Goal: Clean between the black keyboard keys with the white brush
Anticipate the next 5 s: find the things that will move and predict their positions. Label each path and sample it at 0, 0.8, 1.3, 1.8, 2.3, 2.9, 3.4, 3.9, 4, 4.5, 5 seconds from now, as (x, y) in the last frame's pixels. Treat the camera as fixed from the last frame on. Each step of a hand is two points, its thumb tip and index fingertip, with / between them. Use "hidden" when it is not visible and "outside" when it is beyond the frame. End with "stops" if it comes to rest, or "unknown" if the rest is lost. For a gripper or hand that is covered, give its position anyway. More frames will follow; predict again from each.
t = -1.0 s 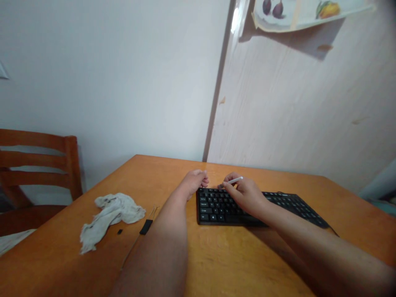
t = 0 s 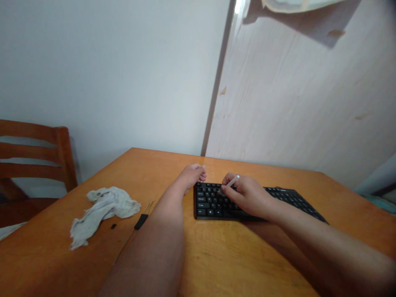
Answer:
white brush with pink bristles: (231, 183) (238, 194) (229, 176) (222, 180) (225, 185) (230, 194) (233, 196) (226, 178) (222, 176) (219, 183) (223, 190)
right hand: (225, 188)/(225, 192) (234, 201)/(234, 205) (222, 177)/(222, 182) (216, 182)/(216, 185) (219, 189)/(220, 192) (224, 198)/(226, 201) (227, 201)/(229, 206) (219, 180)/(219, 184) (215, 178)/(215, 183) (213, 186)/(213, 187) (217, 193)/(217, 195)

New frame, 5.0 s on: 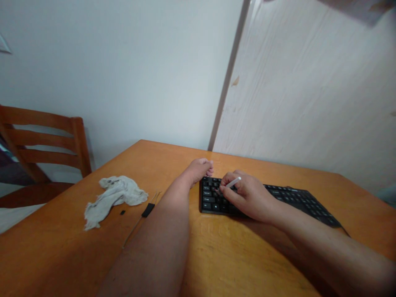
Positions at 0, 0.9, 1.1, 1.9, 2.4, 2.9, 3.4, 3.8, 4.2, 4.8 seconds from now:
white brush with pink bristles: (230, 185) (239, 195) (242, 194) (278, 159) (275, 159) (279, 156) (279, 156) (279, 156) (282, 154) (282, 155)
left hand: (214, 163)/(213, 169) (214, 163)/(213, 169) (214, 163)/(213, 169) (265, 161)/(260, 177) (271, 167)/(257, 183) (253, 156)/(247, 166) (264, 165)/(257, 173) (260, 166)/(252, 178) (261, 159)/(254, 165) (264, 164)/(255, 176)
right hand: (224, 188)/(223, 190) (231, 201)/(234, 204) (236, 200)/(235, 203) (271, 155)/(265, 165) (271, 153)/(267, 162) (278, 149)/(275, 158) (277, 151)/(271, 155) (279, 150)/(274, 156) (280, 149)/(275, 156) (277, 150)/(273, 155)

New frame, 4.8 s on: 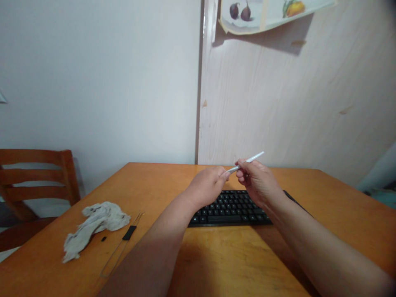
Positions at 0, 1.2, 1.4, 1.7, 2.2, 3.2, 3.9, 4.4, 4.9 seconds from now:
white brush with pink bristles: (244, 163) (242, 168) (237, 172) (226, 177) (202, 183) (200, 196) (202, 201) (206, 206) (207, 195)
left hand: (230, 174)/(227, 185) (195, 165)/(198, 172) (193, 171)/(191, 176) (189, 170)/(190, 179) (184, 167)/(190, 179) (187, 168)/(192, 180) stops
right hand: (239, 161)/(238, 165) (236, 165)/(238, 170) (230, 169)/(232, 173) (219, 175)/(221, 179) (196, 184)/(198, 189) (194, 199)/(196, 203) (197, 207)/(198, 211) (201, 214)/(202, 218) (202, 200)/(202, 203)

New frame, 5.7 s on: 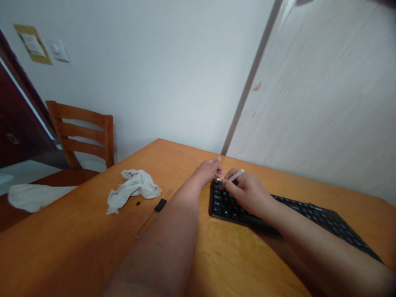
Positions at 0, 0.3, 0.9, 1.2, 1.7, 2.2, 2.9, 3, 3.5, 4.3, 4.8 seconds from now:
white brush with pink bristles: (231, 179) (230, 177) (236, 177) (234, 182) (232, 185) (233, 191) (241, 191) (241, 190) (247, 184) (232, 178) (233, 172)
right hand: (224, 181)/(227, 188) (222, 176)/(225, 186) (228, 176)/(227, 183) (229, 182)/(229, 187) (227, 188)/(227, 190) (228, 194)/(228, 198) (233, 195)/(232, 198) (233, 194)/(233, 197) (237, 185)/(236, 189) (224, 177)/(225, 186) (225, 172)/(223, 182)

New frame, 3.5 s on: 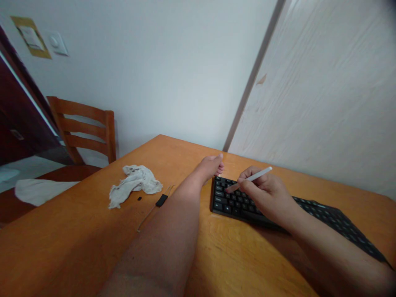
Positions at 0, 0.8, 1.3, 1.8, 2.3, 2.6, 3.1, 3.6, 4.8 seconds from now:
white brush with pink bristles: (249, 180) (234, 174) (235, 168) (227, 175) (227, 181) (231, 192) (240, 199) (242, 198) (243, 194)
right hand: (239, 181)/(238, 185) (226, 173)/(227, 182) (227, 168)/(225, 178) (221, 177)/(221, 184) (223, 184)/(222, 191) (226, 198)/(225, 202) (232, 203)/(233, 209) (235, 202)/(234, 208) (234, 195)/(233, 207)

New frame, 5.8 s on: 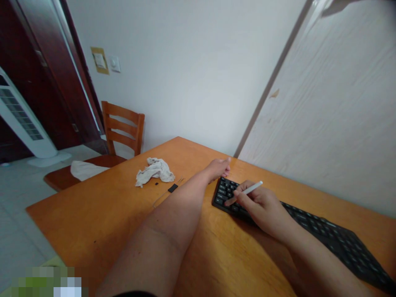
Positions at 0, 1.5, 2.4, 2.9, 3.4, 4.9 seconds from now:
white brush with pink bristles: (244, 193) (250, 194) hidden hidden hidden (344, 163)
left hand: (230, 158)/(229, 170) (232, 160)/(229, 170) (235, 164)/(231, 172) (236, 163)/(232, 171) (234, 162)/(230, 172) (267, 147)/(259, 160)
right hand: (237, 191)/(235, 201) (243, 194)/(245, 205) unknown

